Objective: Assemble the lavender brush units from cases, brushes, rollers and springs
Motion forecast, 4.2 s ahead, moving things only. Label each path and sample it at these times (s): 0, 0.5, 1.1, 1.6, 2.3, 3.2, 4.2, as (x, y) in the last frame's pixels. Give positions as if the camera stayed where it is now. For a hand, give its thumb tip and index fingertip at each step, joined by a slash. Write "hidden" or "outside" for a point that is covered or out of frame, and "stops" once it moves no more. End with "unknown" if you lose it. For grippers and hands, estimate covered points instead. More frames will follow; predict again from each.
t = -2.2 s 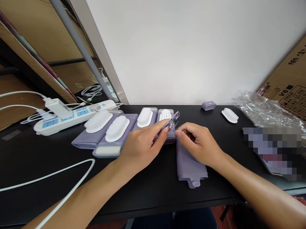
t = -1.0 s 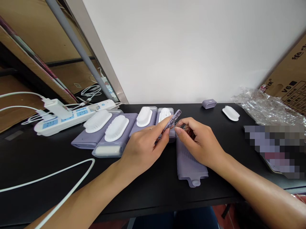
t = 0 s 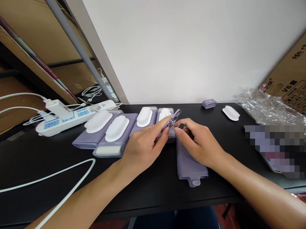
metal coil spring: (184, 128) (185, 128) (192, 142) (192, 144) (194, 145) (195, 147) (190, 131)
right hand: (174, 130)/(173, 129) (175, 129)/(174, 127) (179, 119)/(175, 136) (177, 121)/(175, 138) (178, 120)/(174, 135) (178, 120)/(171, 135) (176, 129)/(185, 139)

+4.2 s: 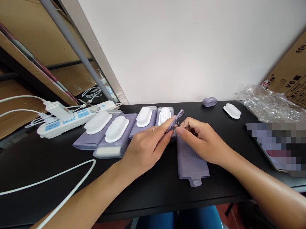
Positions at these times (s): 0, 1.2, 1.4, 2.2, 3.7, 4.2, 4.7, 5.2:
small lavender oval plate: (176, 120) (176, 120) (175, 120) (176, 125) (173, 132) (176, 134) (181, 132) (180, 138)
metal coil spring: (190, 130) (188, 131) (189, 131) (188, 129) (201, 174) (191, 172) (185, 174) (186, 181)
left hand: (170, 133)/(178, 118) (169, 132)/(174, 120) (169, 132)/(174, 121) (171, 133)/(177, 128) (172, 136)/(171, 145) (176, 138)/(176, 146) (178, 136)/(180, 140) (178, 139)/(178, 146)
right hand: (176, 128)/(185, 139) (175, 132)/(184, 134) (176, 130)/(186, 134) (175, 128)/(177, 126) (180, 131)/(177, 135) (180, 139)/(183, 140) (184, 140)/(187, 139) (181, 142)/(182, 142)

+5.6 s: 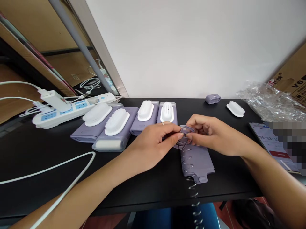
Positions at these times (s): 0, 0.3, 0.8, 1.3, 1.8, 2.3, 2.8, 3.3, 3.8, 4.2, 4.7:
small lavender oval plate: (184, 135) (184, 125) (181, 133) (159, 114) (145, 106) (142, 104) (139, 103) (140, 104) (145, 104) (140, 109) (143, 112)
metal coil spring: (193, 181) (214, 140) (209, 113) (180, 111) (169, 108) (168, 105) (167, 103) (167, 104) (168, 106) (165, 108) (164, 112)
lavender end cap: (213, 99) (213, 99) (213, 99) (211, 99) (210, 98) (203, 108) (194, 99) (188, 103) (187, 105) (188, 105) (186, 109)
left hand: (182, 134)/(185, 141) (175, 124)/(181, 116) (186, 141)/(187, 123) (169, 118)/(168, 122) (148, 104)/(153, 117) (146, 104)/(152, 116) (144, 103)/(149, 116) (145, 104)/(150, 116) (151, 105)/(154, 117) (158, 106)/(157, 104) (169, 113)/(160, 112)
right hand: (185, 137)/(187, 137) (187, 118)/(186, 119) (181, 128)/(182, 126) (205, 103)/(207, 94) (208, 98)/(208, 95) (194, 111)/(201, 102) (190, 114)/(192, 88) (184, 119)/(185, 90) (184, 120)/(182, 92) (182, 120)/(181, 90) (178, 126)/(176, 96)

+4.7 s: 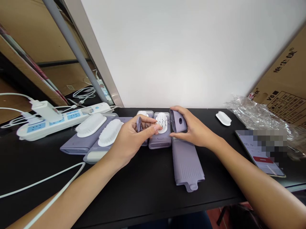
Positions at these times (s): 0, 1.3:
small lavender oval plate: (139, 124) (173, 110)
metal coil spring: (158, 123) (184, 107)
lavender end cap: (178, 120) (198, 106)
left hand: (162, 124)/(155, 123) (164, 127)/(163, 120)
right hand: (171, 136)/(169, 108) (196, 100)/(197, 96)

